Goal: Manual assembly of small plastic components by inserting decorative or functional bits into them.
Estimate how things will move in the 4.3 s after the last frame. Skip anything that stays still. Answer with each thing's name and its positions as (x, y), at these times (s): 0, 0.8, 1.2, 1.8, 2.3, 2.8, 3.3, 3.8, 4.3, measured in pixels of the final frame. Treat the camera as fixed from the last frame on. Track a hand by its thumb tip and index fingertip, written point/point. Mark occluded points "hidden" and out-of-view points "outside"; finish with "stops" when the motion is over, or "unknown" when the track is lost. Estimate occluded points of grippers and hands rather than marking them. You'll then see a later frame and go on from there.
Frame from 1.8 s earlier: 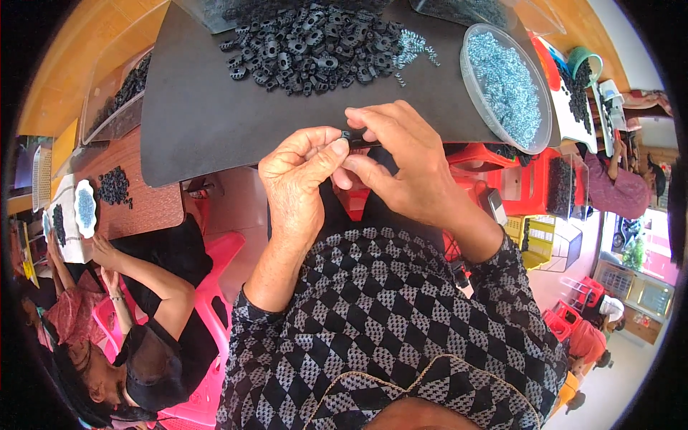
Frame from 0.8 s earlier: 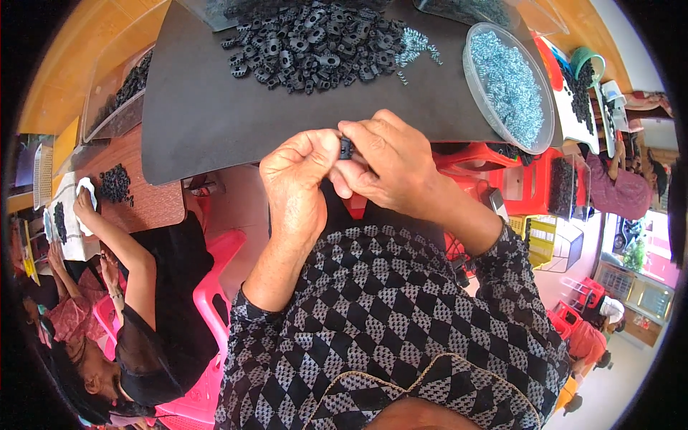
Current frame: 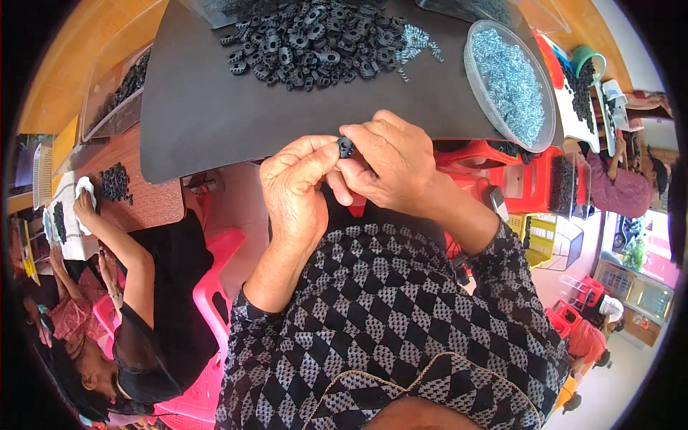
black plastic cord lock: (345, 146) outside hidden hidden hidden hidden hidden hidden hidden
black plastic cord lock body: hidden hidden hidden hidden (354, 99) (358, 112) (359, 123) (356, 128) (342, 124)
small metal spring: (403, 74) (403, 74) (403, 74) (403, 74) (403, 74) (398, 86) (377, 124) (366, 127) (350, 123)
left hand: (331, 146)/(342, 146) (343, 123)/(353, 103) (361, 100)/(365, 75) (355, 104)/(329, 101) (351, 107)/(341, 98) (353, 118)/(345, 108) (363, 133)/(360, 113) (361, 139)/(356, 120) (351, 135)/(340, 110)
right hand: (352, 154)/(348, 129) (510, 11)/outside outside outside (408, 88)/(414, 78) (407, 96)/(412, 89) (387, 129)/(386, 129) (381, 117)/(384, 125) (380, 86)/(382, 76)

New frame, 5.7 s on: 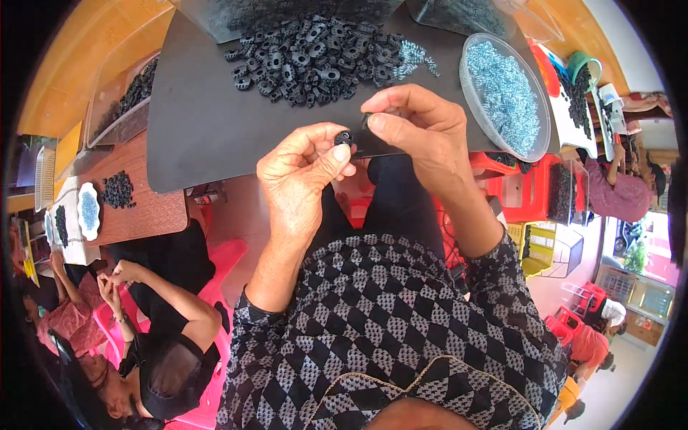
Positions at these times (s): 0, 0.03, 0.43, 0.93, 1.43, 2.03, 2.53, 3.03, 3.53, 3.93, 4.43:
black plastic cord lock body: (343, 139) (344, 140) (347, 144) (348, 150) (349, 157) (349, 158) (351, 159) (352, 162) (346, 148) (357, 148) (354, 155)
black plastic plunger: (365, 120) (363, 122) (353, 135) (352, 142) (354, 150) (353, 154) hidden hidden hidden hidden hidden
left hand: (346, 146)/(342, 127) (346, 146)/(343, 128) (349, 148)/(348, 135) (352, 156)/(350, 141) (354, 164)/(351, 149) (350, 165)/(348, 152) (351, 163)/(347, 152) (351, 162)/(349, 151) (346, 154)/(340, 144) (337, 146)/(350, 148) (345, 155)/(351, 152)
right hand: (374, 121)/(370, 108) (373, 124)/(368, 110) (365, 135)/(359, 123) (365, 140)/(361, 131) (369, 149)/(361, 140) (365, 155)/(363, 147) (366, 164)/(360, 146) (358, 176)/(359, 146) (354, 163)/(353, 127) (360, 159)/(360, 127) (360, 162)/(359, 139)

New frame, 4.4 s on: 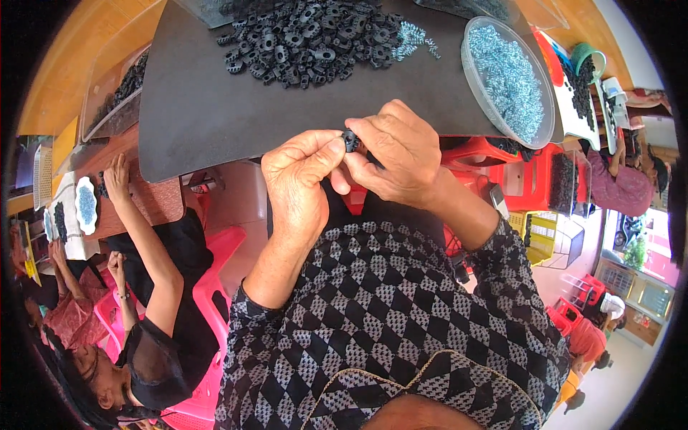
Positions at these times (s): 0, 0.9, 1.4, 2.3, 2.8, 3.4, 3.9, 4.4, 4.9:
black plastic cord lock body: (350, 141) outside hidden hidden hidden hidden hidden hidden hidden
black plastic cord lock body: hidden hidden hidden (299, 89) (321, 97) (330, 110) (332, 111) (343, 124) (335, 130)
small metal spring: hidden hidden hidden hidden hidden hidden (375, 98) (355, 121) (328, 121)
left hand: (341, 141)/(346, 137) (292, 92)/(273, 80) (287, 89)/(278, 85) (300, 96)/(294, 88) (315, 101)/(315, 92) (330, 117)/(326, 101) (331, 118)/(333, 101) (340, 128)/(344, 114) (337, 138)/(338, 117)
right hand: (356, 148)/(355, 123) outside outside (363, 88)/(357, 72) (344, 111)/(342, 95) (439, 67)/(442, 64) (391, 104)/(395, 103) (369, 115)/(371, 125) (347, 125)/(355, 137)

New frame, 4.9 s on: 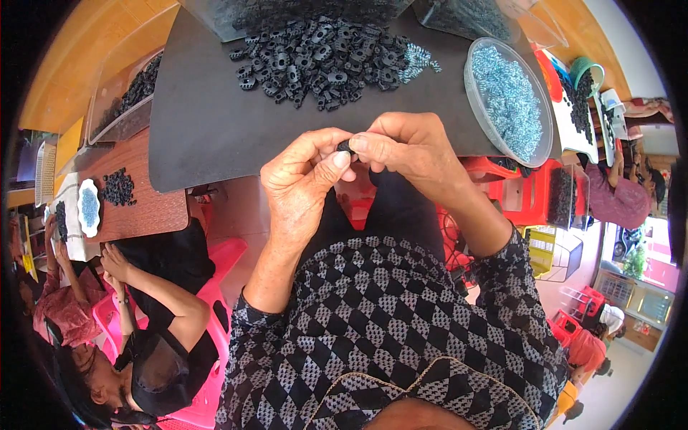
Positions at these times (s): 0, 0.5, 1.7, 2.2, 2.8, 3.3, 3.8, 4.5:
black plastic cord lock body: (345, 147) (313, 141) (333, 143) (345, 145) (345, 152) (347, 158) (349, 165) (347, 166)
small metal spring: (339, 139) (314, 139) (335, 141) hidden hidden hidden hidden hidden
black plastic plunger: hidden (335, 105) (359, 120) (355, 136) (354, 144) (356, 152) (358, 157) (354, 161)
left hand: (347, 155)/(348, 136) (314, 146)/(312, 132) (335, 150)/(332, 130) (346, 152)/(343, 133) (347, 158)/(347, 143) (353, 164)/(352, 152) (353, 171)/(350, 157) (348, 172)/(346, 160)
right hand: (357, 144)/(363, 155) (345, 112)/(342, 101) (364, 127)/(359, 113) (365, 133)/(360, 125) (365, 145)/(360, 136) (362, 152)/(361, 148) (368, 160)/(362, 149) (363, 173)/(359, 155)

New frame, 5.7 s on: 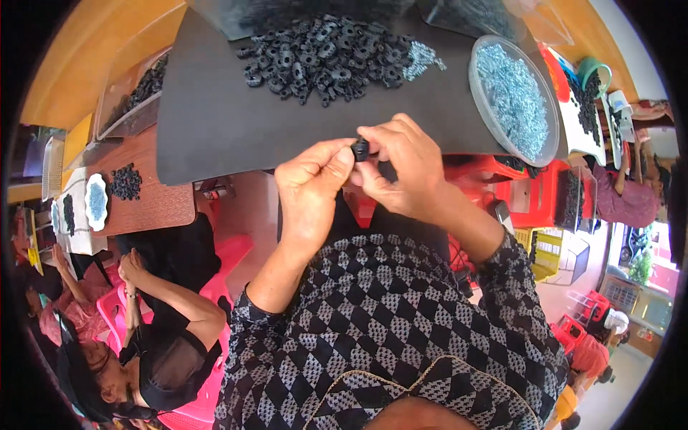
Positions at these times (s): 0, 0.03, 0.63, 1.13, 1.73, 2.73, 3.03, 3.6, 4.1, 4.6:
black plastic cord lock body: (360, 149) (363, 145) outside hidden hidden hidden hidden hidden hidden hidden
black plastic cord lock body: hidden hidden hidden (272, 101) (295, 120) (333, 149) (329, 148) (336, 148) (343, 141) (347, 139)
left hand: (346, 150)/(355, 143) (346, 149)/(352, 140) (255, 108)/(260, 86) (262, 114)/(266, 90) (291, 121)/(291, 115) (335, 152)/(330, 136) (329, 149)/(325, 135) (339, 152)/(334, 138) (337, 145)/(337, 128) (342, 141)/(340, 127)
right hand: (367, 163)/(368, 134) (369, 160)/(370, 130) outside outside (439, 89)/(428, 75) (443, 80)/(438, 72) (462, 71)/(459, 65) (452, 75)/(449, 71) (442, 86)/(441, 83) (376, 131)/(369, 114)

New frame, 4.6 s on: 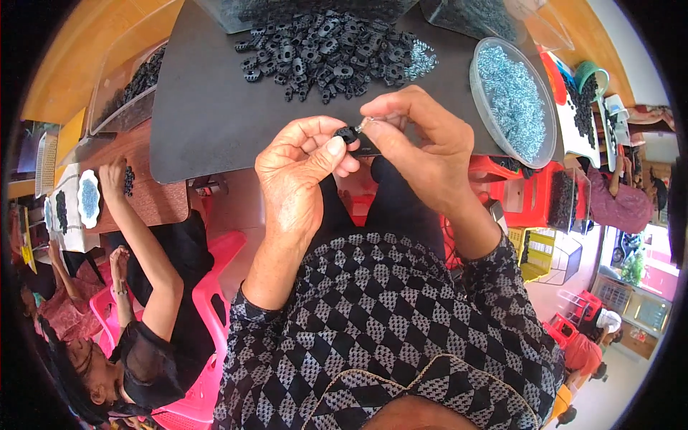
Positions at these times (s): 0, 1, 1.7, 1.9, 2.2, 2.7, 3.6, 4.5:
black plastic cord lock body: (346, 134) (304, 139) (323, 141) (333, 143) (339, 148) (340, 155) (342, 165) (349, 167)
small metal spring: (362, 125) (306, 135) (325, 137) hidden hidden hidden hidden hidden
black plastic plunger: hidden (327, 95) (345, 116) (343, 129) (345, 136) (348, 146) (351, 159) (357, 163)
left hand: (341, 137)/(339, 122) (304, 146)/(302, 129) (323, 146)/(323, 129) (332, 150)/(333, 135) (338, 153)/(340, 139) (342, 158)/(339, 144) (348, 171)/(345, 155) (353, 171)/(351, 160)
right hand: (376, 127)/(370, 109) (332, 103)/(339, 92) (348, 124)/(347, 111) (352, 129)/(347, 118) (353, 139)/(346, 123) (361, 149)/(351, 134) (365, 155)/(359, 147) (365, 159)/(374, 159)

